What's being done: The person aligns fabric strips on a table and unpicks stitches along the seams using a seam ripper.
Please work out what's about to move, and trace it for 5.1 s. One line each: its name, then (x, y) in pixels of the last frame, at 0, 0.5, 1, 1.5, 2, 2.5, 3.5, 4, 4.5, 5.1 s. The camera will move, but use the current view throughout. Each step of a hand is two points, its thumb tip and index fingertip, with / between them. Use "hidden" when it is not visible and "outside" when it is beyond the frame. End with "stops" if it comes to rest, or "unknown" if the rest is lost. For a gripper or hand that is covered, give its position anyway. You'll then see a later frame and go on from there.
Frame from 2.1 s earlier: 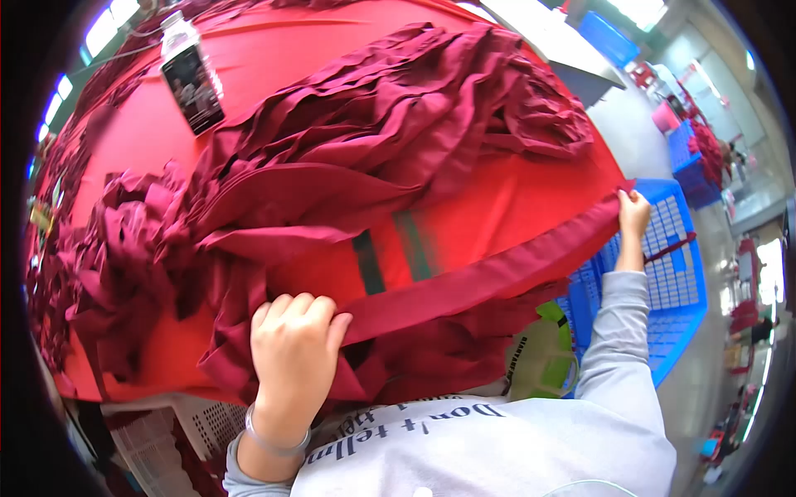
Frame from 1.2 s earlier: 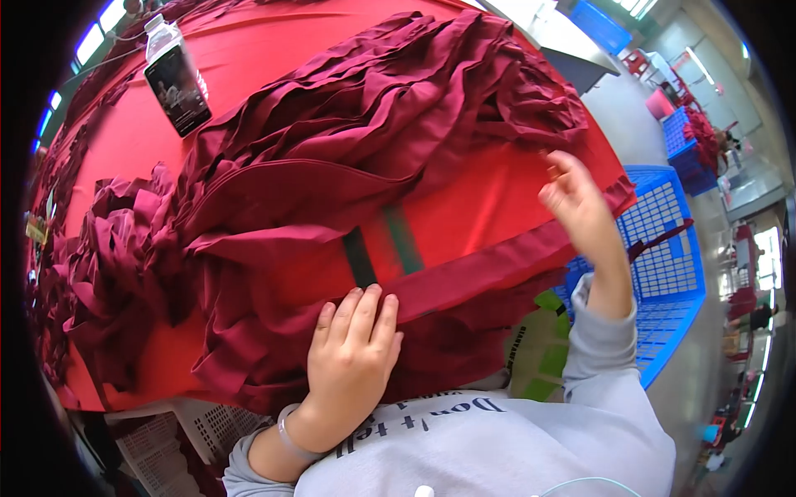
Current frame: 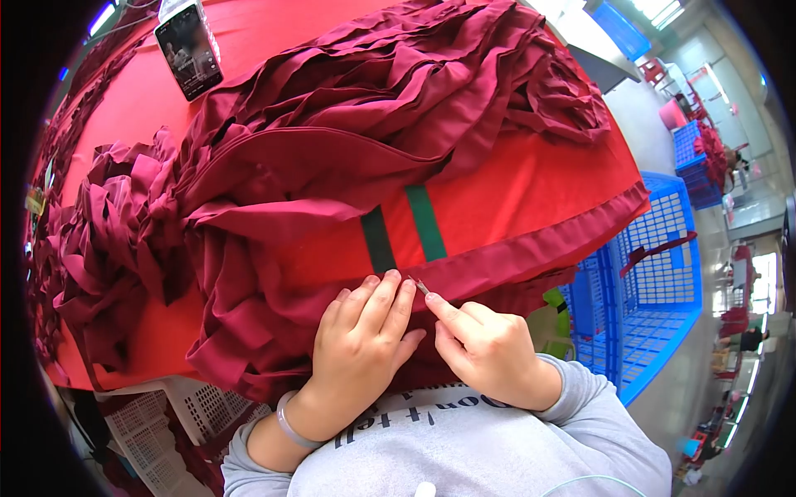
orange-handled seam ripper: (428, 294) (431, 284) (431, 292) (432, 285) (458, 278) (445, 288) (441, 290) (458, 269) (428, 290) (452, 352)
maroon fabric strip: (442, 277) (442, 274) (443, 272) (445, 273) (441, 276) (445, 274) (444, 274) (437, 283) (415, 304) (426, 330)
left hand: (412, 333)/(409, 284) (413, 336)/(414, 290) (410, 334)/(416, 291) (412, 332)/(422, 290) (413, 334)/(427, 291) (412, 335)/(428, 289) (411, 337)/(429, 291) (411, 337)/(418, 291) (407, 313)/(398, 274) (423, 348)/(414, 339)
right hand: (438, 331)/(430, 294) (444, 321)/(436, 283) (435, 309)/(429, 279) (447, 318)/(436, 286) (465, 306)/(459, 275) (458, 321)/(447, 289) (454, 320)/(443, 287) (463, 286)/(458, 253) (430, 300)/(431, 295) (437, 347)/(434, 330)

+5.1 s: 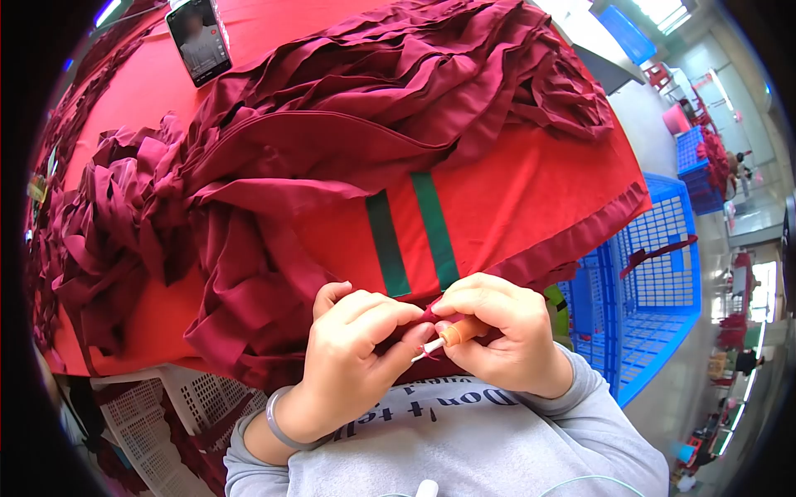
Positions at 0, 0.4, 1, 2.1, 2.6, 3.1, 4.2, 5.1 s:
orange-handled seam ripper: (455, 333) (488, 290) (470, 316) (493, 287) hidden hidden hidden (465, 252)
maroon fabric strip: hidden hidden hidden (386, 220) (403, 311) (417, 259) (434, 257) (442, 255)
left hand: (426, 330)/(417, 320) (422, 336)/(414, 328) (430, 331)/(419, 324) (345, 275)/(343, 262) (330, 364)/(314, 347) (332, 268)/(318, 272) (410, 306)/(417, 272) (423, 313)/(431, 268)
right hand: (441, 328)/(438, 309) (462, 287)/(470, 277) (444, 319)/(440, 310) (450, 285)/(432, 300) (548, 209)/(542, 207) (667, 179)/(661, 172) (604, 163)/(611, 153) (468, 279)/(468, 246)

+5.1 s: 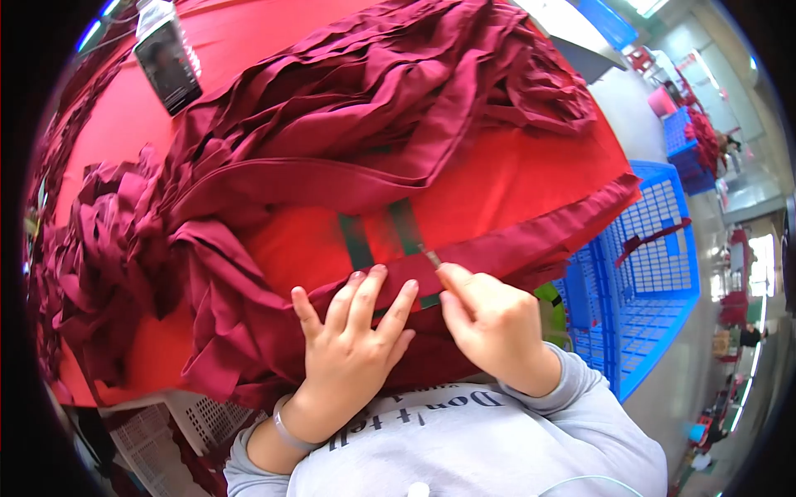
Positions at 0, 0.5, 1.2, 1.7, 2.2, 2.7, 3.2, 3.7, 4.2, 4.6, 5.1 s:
orange-handled seam ripper: (442, 270) (417, 273) (432, 255) (399, 275) (406, 275) (406, 281) (418, 287) (421, 278) (435, 262) (394, 268) (518, 238)
maroon fabric strip: (420, 272) (431, 270) (418, 275) (425, 270) (425, 270) (425, 270) (425, 271) (428, 267) (420, 276) (393, 287) (312, 359)
left hand: (406, 331)/(409, 287) (405, 326)/(408, 287) (411, 331)/(399, 287) (407, 327)/(388, 283) (403, 328)/(396, 289) (403, 327)/(396, 288) (405, 328)/(405, 288) (403, 329)/(406, 289) (404, 331)/(405, 291) (402, 329)/(404, 291) (187, 388)/(192, 368)
right hand: (447, 296)/(444, 263) (433, 303)/(425, 275) (441, 289)/(435, 256) (415, 307)/(405, 277) (423, 308)/(413, 280) (424, 312)/(414, 284) (432, 318)/(422, 287) (434, 307)/(424, 274) (433, 278)/(431, 237) (403, 273)/(401, 265) (480, 231)/(513, 254)

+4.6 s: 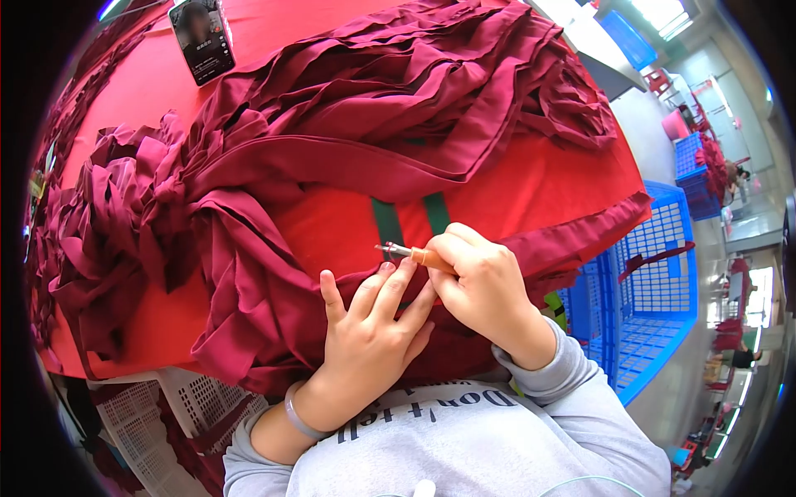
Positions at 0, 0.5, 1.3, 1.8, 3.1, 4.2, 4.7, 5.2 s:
orange-handled seam ripper: (427, 258) (547, 240) (534, 275) (511, 229) hidden (450, 284) (461, 284) (488, 263)
maroon fabric strip: (420, 278) (350, 343) hidden hidden hidden hidden hidden hidden
maroon fabric strip: hidden hidden (417, 185) (472, 205) (476, 267) (461, 271) (463, 269) (457, 273)
left hand: (425, 321)/(432, 283) (206, 367)/(210, 346) (382, 201)/(388, 195) (419, 265)/(444, 247) (314, 311)/(320, 293) (429, 328)/(438, 284) stops
right hand: (435, 264)/(434, 256) (512, 230)/(541, 255) (502, 264)/(536, 291) (517, 187)/(449, 177) (665, 208)/(658, 212) (465, 323)/(462, 288) (469, 315)/(467, 285) (483, 280)/(489, 249)

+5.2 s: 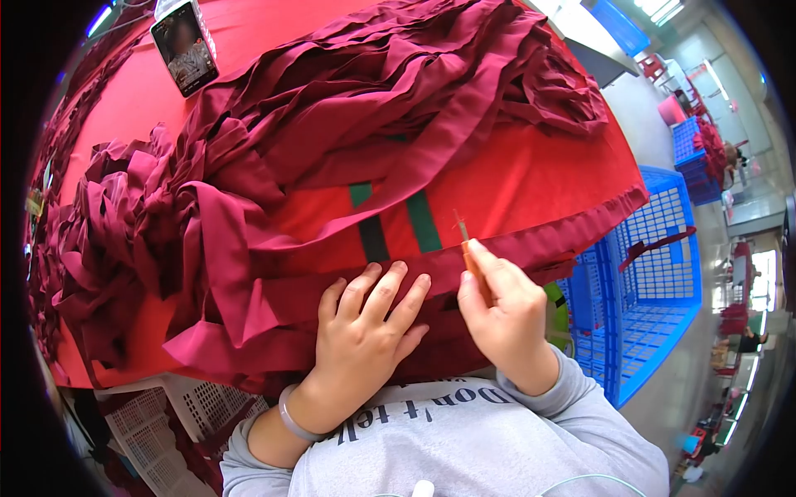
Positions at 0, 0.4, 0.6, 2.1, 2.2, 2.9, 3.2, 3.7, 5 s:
orange-handled seam ripper: (470, 256) (421, 281) (418, 278) (433, 287) (430, 286) (485, 256) (443, 291) (431, 273) (463, 254)
left hand: (418, 326)/(422, 280) (412, 320)/(405, 277) (411, 319)/(405, 277) (410, 321)/(417, 281) stops
right hand: (466, 273)/(470, 241) (433, 319)/(428, 282) (430, 307)/(426, 272) (440, 312)/(435, 277) (434, 310)/(431, 275) (471, 271)/(477, 247) (446, 311)/(442, 280) (444, 303)/(437, 273) (455, 266)/(463, 226)

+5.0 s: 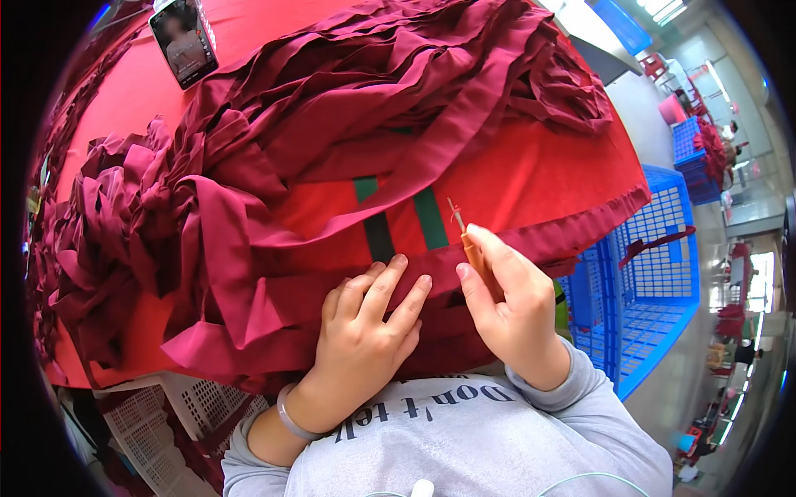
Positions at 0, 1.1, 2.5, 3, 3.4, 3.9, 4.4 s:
orange-handled seam ripper: (473, 252) (435, 213) hidden hidden hidden hidden (439, 264)
maroon fabric strip: (408, 176) (408, 176) (432, 258) (426, 253) (446, 253) (436, 258) (447, 252)
left hand: (409, 322)/(423, 280) (406, 321)/(420, 281) (314, 329)/(329, 307) (290, 310)/(298, 300) (273, 304)/(278, 294) (398, 337)/(412, 282) (418, 312)/(422, 266)
right hand: (464, 264)/(474, 224) (440, 225)/(440, 222) (659, 149)/(647, 125) (643, 167)/(647, 166) (653, 182)/(649, 189) (588, 189)/(594, 159) (455, 300)/(445, 267)

